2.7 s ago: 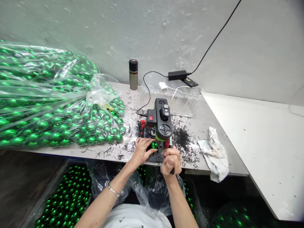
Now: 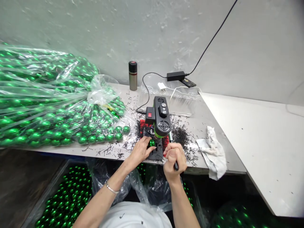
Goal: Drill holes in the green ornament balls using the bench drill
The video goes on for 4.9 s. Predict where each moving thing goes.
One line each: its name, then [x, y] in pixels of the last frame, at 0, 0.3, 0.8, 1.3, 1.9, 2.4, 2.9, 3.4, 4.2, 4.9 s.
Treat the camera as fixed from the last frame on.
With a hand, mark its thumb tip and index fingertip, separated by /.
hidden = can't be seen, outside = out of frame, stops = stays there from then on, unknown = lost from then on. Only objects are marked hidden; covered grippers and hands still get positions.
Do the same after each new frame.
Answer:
shiny green ornament ball: [152, 143] [152, 143] [153, 144] [154, 144] [153, 143] [154, 143] [154, 143] [152, 168] hidden hidden
shiny green ornament ball: [126, 130] [126, 130] [126, 130] [126, 130] [126, 130] [126, 130] [126, 130] [126, 130] [128, 128] [145, 140]
black bench drill lever handle: [175, 161] [175, 161] [174, 162] [174, 161] [174, 161] [170, 162] [166, 160] [179, 158] [176, 160] [179, 158]
left hand: [154, 146]/[154, 139] [155, 147]/[154, 141] [154, 147]/[154, 140] [155, 148]/[154, 140] [154, 145]/[153, 140] [154, 146]/[154, 141] [154, 146]/[154, 141] [155, 175]/[154, 161] [129, 131]/[130, 127] [146, 138]/[145, 134]
right hand: [171, 150]/[165, 159] [170, 150]/[166, 159] [171, 151]/[165, 159] [171, 152]/[165, 160] [171, 152]/[165, 160] [170, 157]/[162, 160] [165, 156]/[161, 160] [175, 146]/[171, 158] [173, 149]/[167, 159] [175, 146]/[169, 156]

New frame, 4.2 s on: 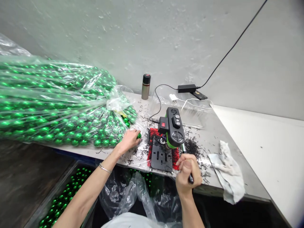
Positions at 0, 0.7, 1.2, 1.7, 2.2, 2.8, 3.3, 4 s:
shiny green ornament ball: [138, 135] [155, 149] [161, 151] [163, 153] [163, 154] [162, 156] hidden hidden
black bench drill lever handle: [189, 173] [193, 171] [197, 167] [195, 169] [181, 174] [195, 169] [189, 172] [195, 168]
left hand: [139, 138]/[140, 134] [156, 147]/[154, 142] [162, 155]/[162, 147] [165, 157]/[163, 149] [165, 157]/[164, 149] [164, 160]/[164, 152] [135, 128]/[138, 126] [150, 142]/[150, 137]
right hand: [186, 161]/[179, 171] [188, 158]/[182, 168] [192, 152]/[185, 165] [189, 156]/[183, 167] [181, 168]/[173, 171] [189, 157]/[183, 166] [186, 160]/[180, 169] [190, 154]/[183, 163]

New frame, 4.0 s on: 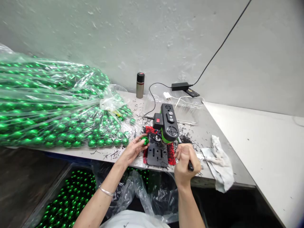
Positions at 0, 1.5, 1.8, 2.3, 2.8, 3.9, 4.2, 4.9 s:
shiny green ornament ball: [145, 141] [159, 150] [159, 150] [159, 150] [157, 170] hidden hidden hidden
shiny green ornament ball: [133, 121] [133, 121] [133, 121] [133, 121] [133, 121] [142, 146] [153, 150] [159, 149]
black bench drill lever handle: [188, 161] [189, 162] [178, 167] [172, 167] [186, 164] [186, 163] [185, 164] [184, 165]
left hand: [146, 139]/[146, 135] [159, 153]/[159, 147] [160, 153]/[159, 146] [159, 153]/[159, 147] [162, 178]/[159, 158] [143, 144]/[142, 143] [155, 152]/[155, 146] [162, 153]/[158, 147]
right hand: [183, 148]/[177, 157] [182, 150]/[177, 161] [176, 160]/[170, 166] [172, 162]/[166, 166] [182, 152]/[177, 163] [183, 151]/[176, 161] [181, 152]/[175, 162] [180, 154]/[175, 163]

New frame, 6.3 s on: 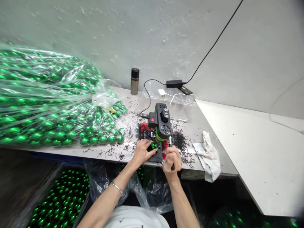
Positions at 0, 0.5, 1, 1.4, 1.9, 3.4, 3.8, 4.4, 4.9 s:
shiny green ornament ball: [154, 146] [146, 190] hidden hidden hidden hidden hidden hidden hidden
shiny green ornament ball: hidden hidden [123, 131] [129, 130] [143, 142] [154, 146] [153, 147] hidden hidden
black bench drill lever handle: [172, 162] [177, 159] [177, 160] [176, 160] [178, 158] [170, 162] [182, 156] [175, 161] [175, 160]
left hand: [155, 148]/[153, 143] [140, 148]/[139, 137] [127, 131]/[122, 134] [131, 133]/[132, 128] [144, 141]/[145, 138] [156, 149]/[155, 142] [154, 151]/[154, 144] [118, 117]/[119, 116] [130, 127]/[131, 125]
right hand: [171, 154]/[166, 161] [174, 149]/[169, 159] [174, 150]/[168, 159] [174, 150]/[168, 159] [175, 148]/[169, 157] [169, 158]/[162, 160] [177, 145]/[171, 154] [173, 151]/[168, 160] [173, 151]/[168, 160]

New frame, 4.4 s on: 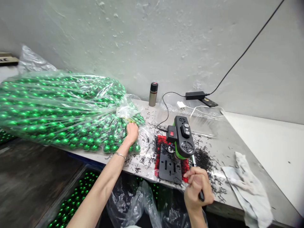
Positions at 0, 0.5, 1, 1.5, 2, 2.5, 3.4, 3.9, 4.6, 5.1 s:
shiny green ornament ball: hidden [147, 141] [160, 156] [169, 161] [172, 163] [172, 162] [161, 196] [159, 197] [155, 191] [153, 187]
black bench drill lever handle: [199, 188] [199, 187] [201, 187] [201, 188] [196, 189] [191, 185] [202, 185] stops
left hand: [136, 128]/[137, 127] [148, 140]/[148, 137] [162, 156]/[161, 152] [172, 165]/[171, 157] [174, 167]/[172, 160] [173, 166]/[172, 160] [163, 202]/[161, 189] [163, 205]/[160, 192] [162, 200]/[155, 185] [160, 197]/[154, 181]
right hand: [196, 174]/[189, 185] [195, 175]/[189, 184] [197, 173]/[190, 183] [195, 174]/[190, 183] [192, 179]/[186, 185] [188, 180]/[181, 183] [197, 171]/[191, 182] [197, 172]/[190, 181] [199, 173]/[191, 183] [198, 172]/[189, 180]

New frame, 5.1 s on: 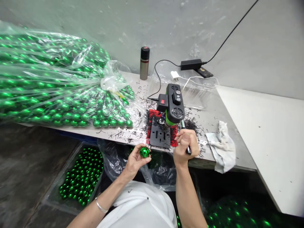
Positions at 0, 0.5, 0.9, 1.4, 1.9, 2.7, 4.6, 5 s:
shiny green ornament ball: [144, 152] [147, 153] [153, 155] [154, 154] [155, 155] [155, 155] hidden hidden
black bench drill lever handle: [187, 146] [192, 136] [191, 135] [191, 135] [191, 135] [191, 135] hidden hidden
large clear bag of green balls: [64, 81] [64, 81] [64, 81] [64, 81] [64, 81] [64, 81] [41, 87] [38, 86]
left hand: [150, 158]/[146, 147] [153, 161]/[150, 148] [156, 162]/[154, 148] [154, 163]/[155, 146] [155, 163]/[156, 148] [153, 162]/[154, 149] [59, 111]/[47, 113] [64, 109]/[54, 111]
right hand: [185, 135]/[176, 142] [180, 139]/[190, 132] [153, 161]/[157, 149] [152, 159]/[156, 150] [153, 159]/[156, 151] [155, 158]/[156, 150] [120, 111]/[119, 110] [117, 116]/[116, 114]

